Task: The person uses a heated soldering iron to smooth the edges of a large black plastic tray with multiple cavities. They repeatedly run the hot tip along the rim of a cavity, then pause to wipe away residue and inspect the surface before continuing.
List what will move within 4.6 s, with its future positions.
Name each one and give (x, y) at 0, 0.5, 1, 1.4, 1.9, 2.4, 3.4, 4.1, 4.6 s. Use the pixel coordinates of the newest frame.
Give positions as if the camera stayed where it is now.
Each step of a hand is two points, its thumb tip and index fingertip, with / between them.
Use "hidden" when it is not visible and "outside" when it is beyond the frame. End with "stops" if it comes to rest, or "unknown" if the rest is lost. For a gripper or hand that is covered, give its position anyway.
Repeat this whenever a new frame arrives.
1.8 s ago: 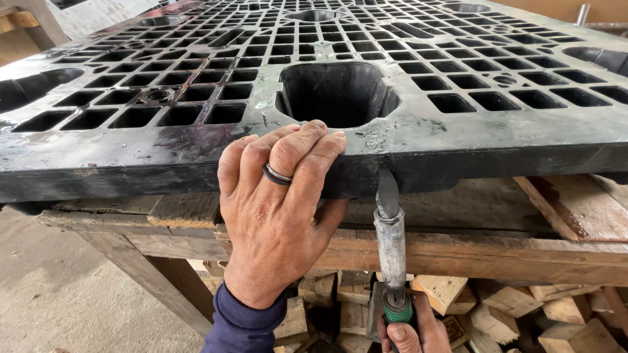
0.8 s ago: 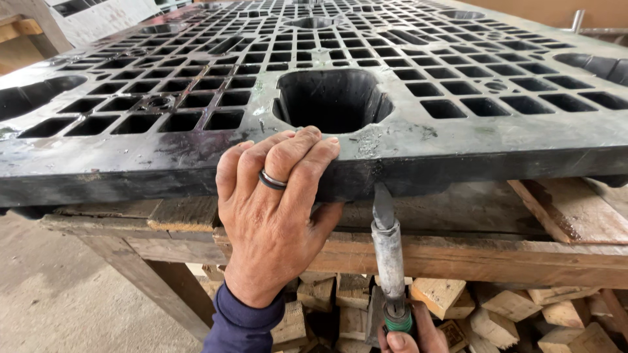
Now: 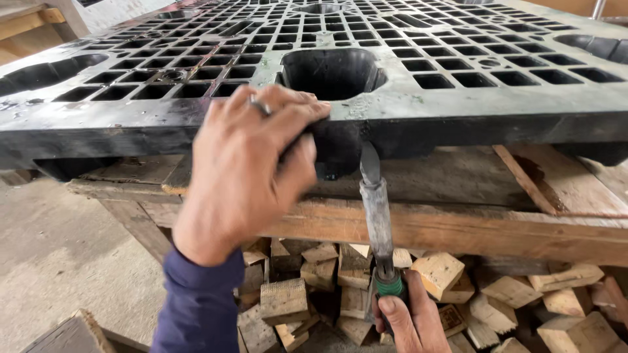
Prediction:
soldering iron with green handle: (381, 238) (379, 239) (379, 244) (379, 251) (391, 260) (386, 253) (384, 246) (391, 256) (383, 253)
left hand: (327, 133)/(316, 98) (341, 86)/(332, 87) (352, 72)/(311, 116) (352, 76)/(314, 117) (362, 91)/(309, 128) (363, 94)/(313, 125) (353, 83)/(322, 116) stops
right hand: (386, 288)/(386, 283) (388, 289)/(387, 270) (382, 281)/(382, 268) (390, 270)/(381, 261) (392, 308)/(394, 284) (394, 301)/(395, 281) (385, 288)/(388, 268) (394, 296)/(389, 285) (384, 294)/(382, 284)

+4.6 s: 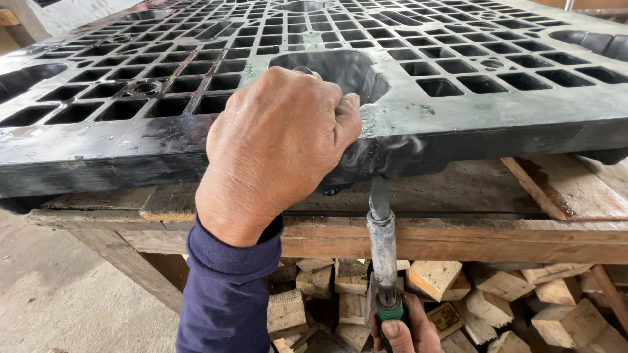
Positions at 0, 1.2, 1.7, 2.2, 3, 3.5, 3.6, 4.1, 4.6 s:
soldering iron with green handle: (385, 265) (385, 256) (397, 270) (386, 265) (382, 258) (381, 257) (388, 265) (460, 299) (420, 272)
left hand: (356, 96)/(322, 126) (355, 93)/(321, 126) (355, 94)/(315, 135) (353, 90)/(323, 120) (350, 88)/(324, 119) (353, 93)/(321, 125) (349, 90)/(319, 117) (355, 189)/(316, 107) (345, 171)/(316, 110)
right hand: (390, 312)/(386, 297) (388, 299)/(390, 274) (404, 316)/(395, 301) (388, 309)/(380, 299) (387, 301)/(378, 285) (381, 306)/(370, 292) (388, 325)/(373, 302) outside/(410, 335) (415, 338)/(427, 304)

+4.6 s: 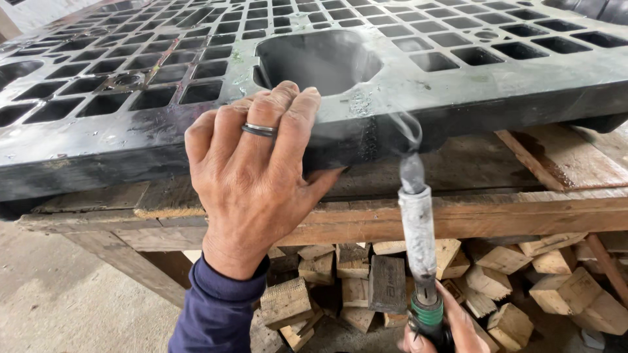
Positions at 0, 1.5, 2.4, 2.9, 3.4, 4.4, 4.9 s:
soldering iron with green handle: (421, 253) (414, 232) hidden hidden hidden hidden hidden
left hand: (341, 156)/(309, 93) (342, 151)/(312, 100) (330, 161)/(312, 103) (332, 167)/(311, 102) (333, 167)/(311, 103) (328, 161)/(311, 103) (328, 160)/(310, 103)
right hand: (420, 317)/(429, 284) (418, 307)/(457, 272) unknown

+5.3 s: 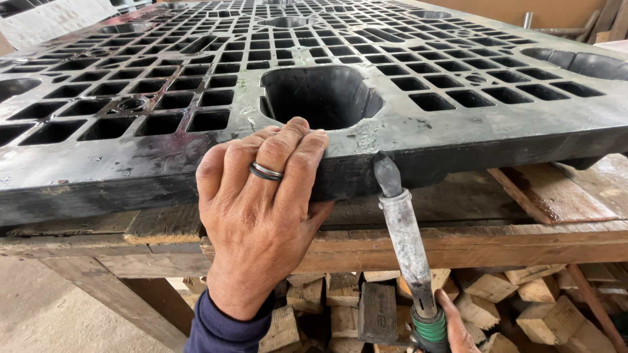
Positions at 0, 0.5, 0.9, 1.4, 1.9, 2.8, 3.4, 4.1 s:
soldering iron with green handle: hidden hidden hidden (391, 246) (427, 322) outside (428, 319) (438, 124)
left hand: (333, 191)/(321, 135) (333, 187)/(319, 133) (332, 195)/(320, 137) (335, 187)/(317, 138) (322, 192)/(317, 141) (380, 119)/(341, 122) (392, 123)/(344, 137) (391, 110)/(346, 126)

